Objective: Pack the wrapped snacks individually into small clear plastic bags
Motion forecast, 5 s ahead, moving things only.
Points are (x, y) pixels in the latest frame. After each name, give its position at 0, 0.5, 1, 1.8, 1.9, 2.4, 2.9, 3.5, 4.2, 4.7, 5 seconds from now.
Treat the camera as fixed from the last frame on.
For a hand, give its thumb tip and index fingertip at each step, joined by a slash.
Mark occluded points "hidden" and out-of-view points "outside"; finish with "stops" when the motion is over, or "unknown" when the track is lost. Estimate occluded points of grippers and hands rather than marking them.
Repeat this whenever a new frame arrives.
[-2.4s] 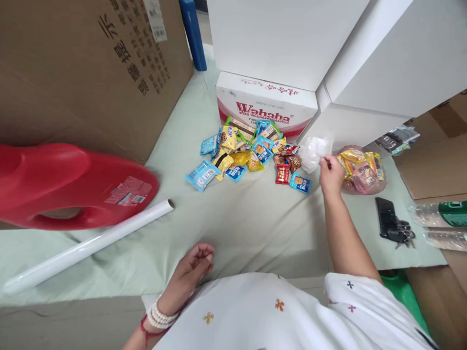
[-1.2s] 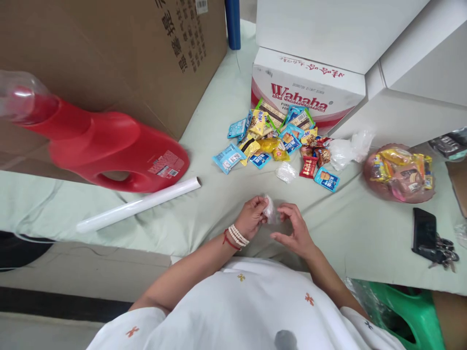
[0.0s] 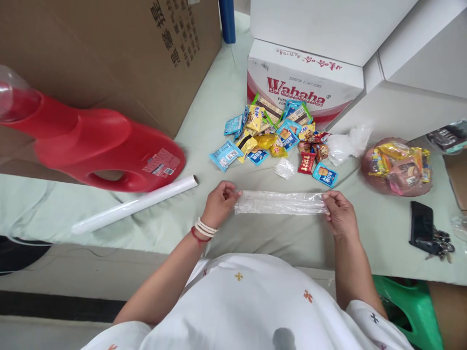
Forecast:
clear plastic sheet: (281, 202) (303, 202) (300, 193) (266, 204) (267, 204) (277, 208) (276, 212) (282, 211) (277, 219) (275, 225) (273, 214)
light blue snack packet: (225, 156) (225, 156) (225, 156) (225, 156) (225, 156) (225, 156) (225, 156) (225, 156) (227, 157) (270, 184) (275, 211)
left hand: (242, 192)/(235, 191) (280, 207)/(281, 211) (276, 203)/(274, 207) (249, 196)/(245, 202) (253, 198)/(252, 202) (241, 193)/(237, 201) (249, 186)/(246, 184) (255, 190)/(253, 177) (259, 232)/(256, 201) (257, 234)/(251, 200) (251, 228)/(249, 199)
right hand: (323, 195)/(326, 196) (324, 191)/(326, 193) (332, 188)/(321, 191) (289, 202)/(288, 208) (288, 203)/(288, 209) (312, 210)/(310, 210) (307, 205)/(311, 213) (312, 203)/(317, 198) (252, 165)/(242, 161) (276, 191)/(271, 174) (285, 222)/(281, 206)

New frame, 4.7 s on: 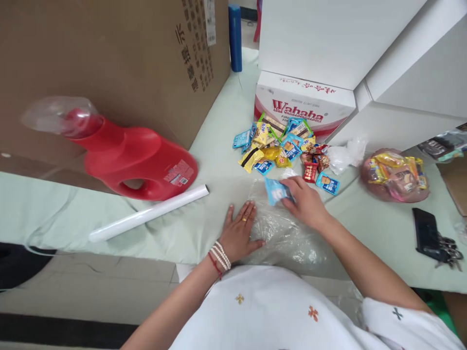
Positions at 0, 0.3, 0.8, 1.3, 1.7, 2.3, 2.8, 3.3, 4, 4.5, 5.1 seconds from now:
clear plastic sheet: (283, 231) (284, 220) (290, 215) (298, 207) (290, 201) (299, 210) (301, 212) (316, 205) (304, 206) (411, 170) (395, 167)
light blue snack packet: (277, 192) (283, 218) (288, 219) (288, 219) (293, 215) (288, 212) (286, 213) (301, 210) (295, 214) (407, 170) (394, 168)
left hand: (265, 241)/(259, 207) (260, 235)/(258, 206) (247, 246)/(252, 251) (242, 183)/(243, 178) (286, 222)/(292, 215) (279, 228)/(290, 220) (270, 214)/(264, 209) (290, 213)/(295, 210) (289, 207)/(284, 202) (277, 214)/(269, 211) (264, 225)/(258, 223)
right hand: (284, 197)/(279, 182) (293, 229)/(287, 213) (318, 258)/(310, 259) (313, 192)/(309, 189) (285, 187)/(282, 189) (299, 228)/(290, 229) (296, 227)/(283, 225) (308, 218)/(299, 212) (286, 227)/(284, 207) (417, 175)/(416, 162) (391, 159)/(383, 161)

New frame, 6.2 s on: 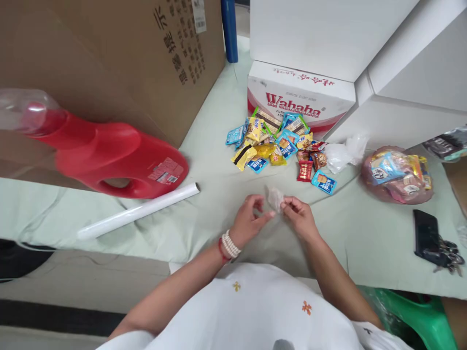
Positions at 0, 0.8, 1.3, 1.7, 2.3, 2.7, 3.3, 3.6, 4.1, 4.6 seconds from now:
clear plastic sheet: (275, 199) (276, 195) (285, 206) (282, 200) (278, 194) (274, 186) (269, 190) (269, 182) (270, 192) (269, 206)
left hand: (272, 212)/(266, 206) (271, 199)/(263, 190) (263, 188)/(256, 186) (271, 190)/(267, 196) (242, 171)/(240, 182) (246, 175)/(246, 186) (243, 164)/(242, 172) (248, 178)/(251, 185) (240, 174)/(243, 187) (232, 209)/(228, 209)
right hand: (282, 203)/(280, 204) (293, 205)/(292, 206) (303, 199)/(302, 201) (309, 197)/(310, 198) (320, 196)/(321, 196) (294, 196)/(290, 196) (299, 207)/(301, 208) (288, 204)/(291, 206) (298, 204)/(301, 206) (306, 208)/(310, 214)

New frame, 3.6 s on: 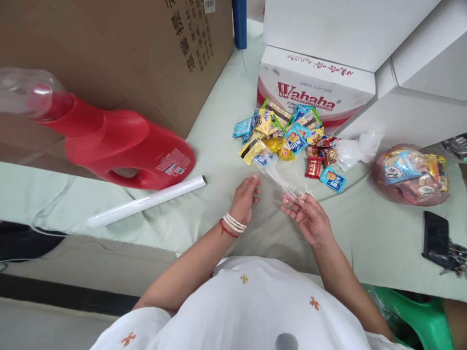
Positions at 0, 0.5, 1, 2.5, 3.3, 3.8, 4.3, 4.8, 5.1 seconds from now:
clear plastic sheet: (279, 177) (279, 187) (276, 202) (278, 219) (277, 217) (282, 222) (280, 223) (278, 224) (284, 221)
yellow wrapped cake: (273, 144) (273, 144) (273, 144) (299, 188) (312, 179) stops
green-edged wafer packet: (309, 120) (309, 120) (309, 120) (309, 120) (302, 125) (301, 134) stops
blue biscuit packets: (296, 139) (296, 139) (296, 139) (296, 139) (296, 139) (296, 139) (300, 155) (279, 214) (282, 211)
left hand: (257, 172)/(259, 179) (248, 168)/(251, 181) (240, 203)/(235, 203) (252, 244)/(262, 202) (247, 246)/(260, 207) (249, 245)/(259, 208) unknown
right hand: (298, 200)/(301, 203) (309, 201)/(311, 203) (315, 205)/(318, 211) (312, 199)/(309, 186) (292, 140)/(299, 125) (311, 152)/(312, 144) (299, 153)/(303, 148) (283, 214)/(273, 207) (329, 187)/(326, 177)

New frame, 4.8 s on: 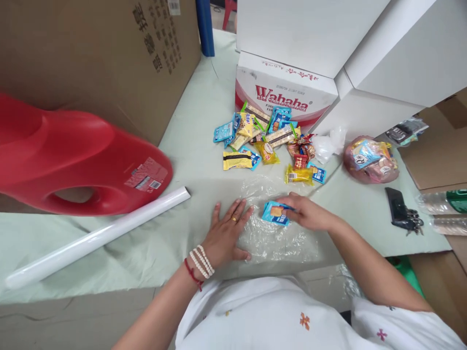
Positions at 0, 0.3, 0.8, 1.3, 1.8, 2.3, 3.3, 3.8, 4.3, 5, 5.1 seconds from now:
clear plastic sheet: (276, 224) (280, 220) (278, 221) (276, 225) (275, 227) (272, 223) (279, 203) (271, 201) (273, 207) (279, 213) (277, 216)
blue biscuit packet: (317, 174) (321, 177) (326, 176) (276, 207) (272, 211) (278, 213) (282, 213) (278, 213) (278, 216) (274, 213) (273, 214)
left hand: (249, 255)/(252, 209) (248, 254)/(250, 210) (245, 259)/(249, 211) (247, 257)/(248, 211) (247, 254)/(247, 210) (237, 268)/(246, 233) (273, 218)/(281, 212) (264, 211)/(270, 205) (267, 215)/(270, 210) (254, 215)/(252, 216) (252, 221)/(248, 226)
right hand: (281, 212)/(269, 207) (314, 178)/(310, 170) (333, 179)/(329, 179) (273, 221)/(269, 213) (267, 216)/(265, 201) (305, 256)/(298, 253) (301, 193)/(300, 199) (276, 185)/(274, 182) (282, 213)/(277, 211) (281, 226)/(274, 230) (280, 226)/(273, 230)

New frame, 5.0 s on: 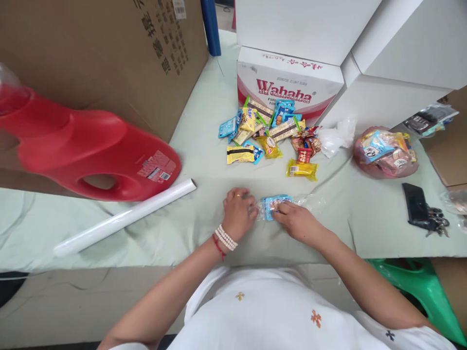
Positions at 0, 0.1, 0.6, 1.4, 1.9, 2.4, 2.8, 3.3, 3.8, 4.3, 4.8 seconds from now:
clear plastic sheet: (281, 206) (278, 208) (290, 200) (276, 205) (327, 192) (373, 165) (408, 145) stops
blue biscuit packets: (274, 207) (273, 208) (281, 204) (275, 206) (326, 192) (372, 166) (408, 145) stops
blue biscuit packet: (276, 206) (274, 207) (282, 203) (276, 205) (326, 192) (372, 166) (408, 145) stops
clear plastic sheet: (330, 141) (330, 141) (330, 141) (330, 141) (330, 141) (330, 141) (330, 141) (334, 137) (282, 207) (279, 205) (293, 196)
left hand: (255, 207)/(253, 208) (252, 212)/(249, 217) (276, 203)/(277, 202) (275, 207)/(269, 194) (275, 209)/(272, 205) (245, 230)/(242, 226) (244, 230)/(245, 228) (240, 233)/(242, 232) (284, 206)/(280, 206) (248, 201)/(243, 201) (278, 212)/(279, 217)
right hand: (282, 219)/(275, 222) (280, 218)/(274, 222) (290, 203)/(284, 199) (276, 219)/(271, 203) (336, 198)/(341, 184) unknown

